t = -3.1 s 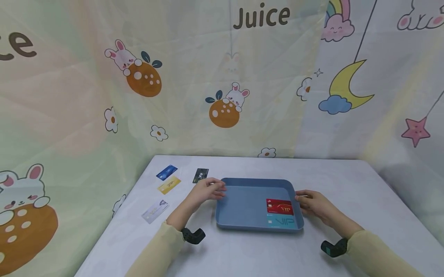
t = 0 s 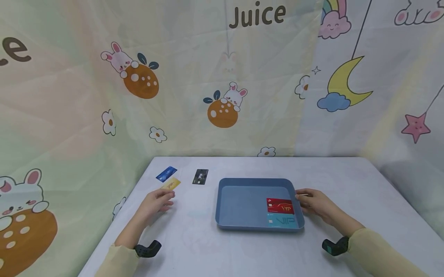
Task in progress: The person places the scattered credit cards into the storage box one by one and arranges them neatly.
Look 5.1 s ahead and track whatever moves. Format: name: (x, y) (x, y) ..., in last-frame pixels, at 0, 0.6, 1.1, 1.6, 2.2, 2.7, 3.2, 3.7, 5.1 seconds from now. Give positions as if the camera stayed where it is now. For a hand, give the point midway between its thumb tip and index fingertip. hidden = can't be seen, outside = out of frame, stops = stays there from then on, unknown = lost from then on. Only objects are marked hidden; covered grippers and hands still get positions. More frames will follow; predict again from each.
white card: (154, 212) (154, 212) (154, 212) (159, 209) (159, 209) (160, 208) (167, 206) (176, 201) (202, 191)
left hand: (174, 194) (160, 195) (160, 202) (158, 210) (156, 212) (156, 214) (164, 211) (173, 207) (201, 197)

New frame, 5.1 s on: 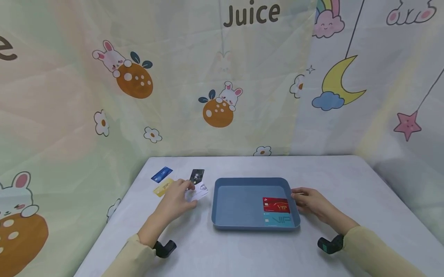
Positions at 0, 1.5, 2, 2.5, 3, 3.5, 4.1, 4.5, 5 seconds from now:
white card: (198, 192) (233, 186) (242, 187) (252, 186) (256, 188) (259, 189) (264, 190) (269, 190) (274, 191)
left hand: (197, 197) (230, 194) (239, 193) (248, 193) (253, 194) (256, 192) (261, 193) (267, 195) (272, 194)

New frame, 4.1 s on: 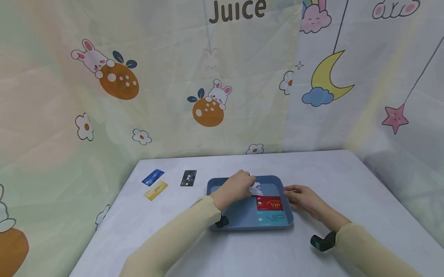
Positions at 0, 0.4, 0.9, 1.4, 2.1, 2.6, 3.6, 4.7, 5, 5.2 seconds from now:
white card: (256, 189) (262, 189) (266, 189) (271, 190) (271, 191) (265, 190) stops
left hand: (253, 191) (260, 193) (264, 192) (268, 194) (270, 193) (266, 188) (244, 182) (214, 175) (205, 176) (196, 177)

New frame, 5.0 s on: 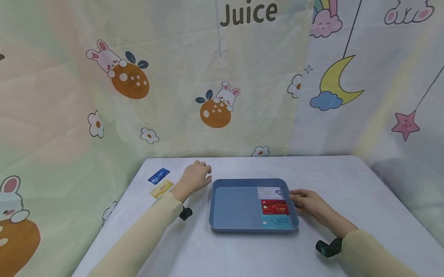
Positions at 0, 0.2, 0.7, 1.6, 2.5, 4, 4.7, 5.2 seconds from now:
yellow card: (162, 189) (162, 189) (164, 187) (167, 185) (166, 187) (190, 185) (207, 188) (219, 193)
left hand: (211, 176) (202, 177) (181, 180) (163, 190) (165, 189) (191, 187) (208, 190) (221, 196)

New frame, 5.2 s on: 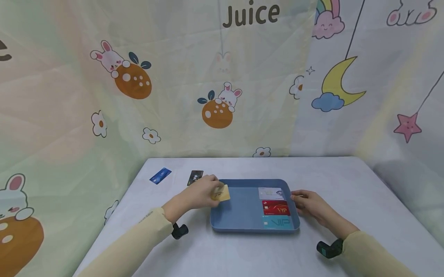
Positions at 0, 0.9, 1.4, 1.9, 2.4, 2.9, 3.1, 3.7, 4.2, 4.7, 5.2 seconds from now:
yellow card: (221, 193) (234, 206) (234, 213) (232, 218) (233, 220) (233, 221) (232, 221) stops
left hand: (222, 196) (236, 209) (235, 216) (234, 223) (234, 223) (234, 224) (234, 223) (228, 205) (214, 184) (199, 179) (196, 179)

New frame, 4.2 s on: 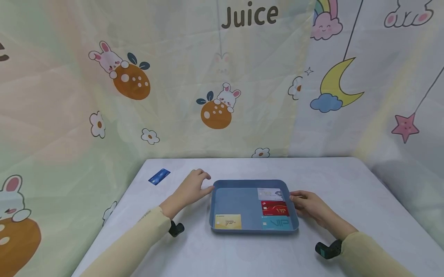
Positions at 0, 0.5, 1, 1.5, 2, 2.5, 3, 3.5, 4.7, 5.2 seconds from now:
black VIP card: (194, 179) (194, 179) (195, 177) (196, 176) (195, 179) (196, 181) (197, 179) (203, 175) (218, 178) (226, 183)
left hand: (213, 185) (197, 180) (195, 180) (194, 182) (192, 185) (192, 181) (193, 176) (198, 173) (214, 175) (223, 179)

